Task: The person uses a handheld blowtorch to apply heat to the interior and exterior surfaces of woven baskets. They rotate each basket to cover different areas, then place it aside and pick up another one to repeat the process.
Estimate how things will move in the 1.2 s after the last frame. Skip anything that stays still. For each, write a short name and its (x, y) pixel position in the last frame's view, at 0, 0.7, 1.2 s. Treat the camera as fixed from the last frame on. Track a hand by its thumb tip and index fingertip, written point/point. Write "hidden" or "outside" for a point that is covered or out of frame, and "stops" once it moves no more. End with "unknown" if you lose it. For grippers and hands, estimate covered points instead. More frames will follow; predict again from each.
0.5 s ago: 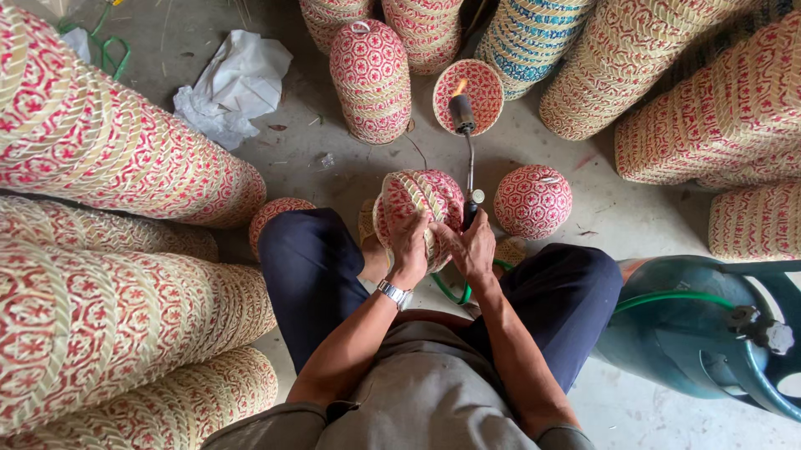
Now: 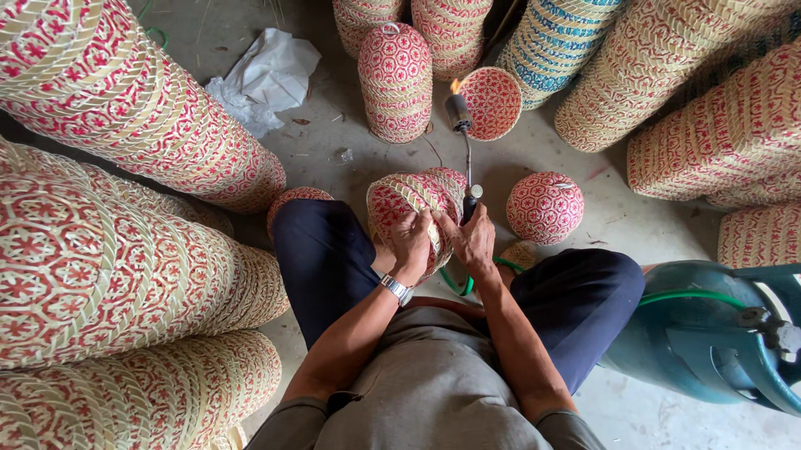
handheld blowtorch: (468, 165) (513, 169) (479, 175)
red patterned woven basket: (398, 217) (389, 168) (338, 150)
left hand: (426, 209)/(430, 224) (361, 177)/(372, 177) (277, 121)/(280, 145)
right hand: (436, 214)/(472, 210) (509, 218)/(510, 229) (512, 234)/(521, 242)

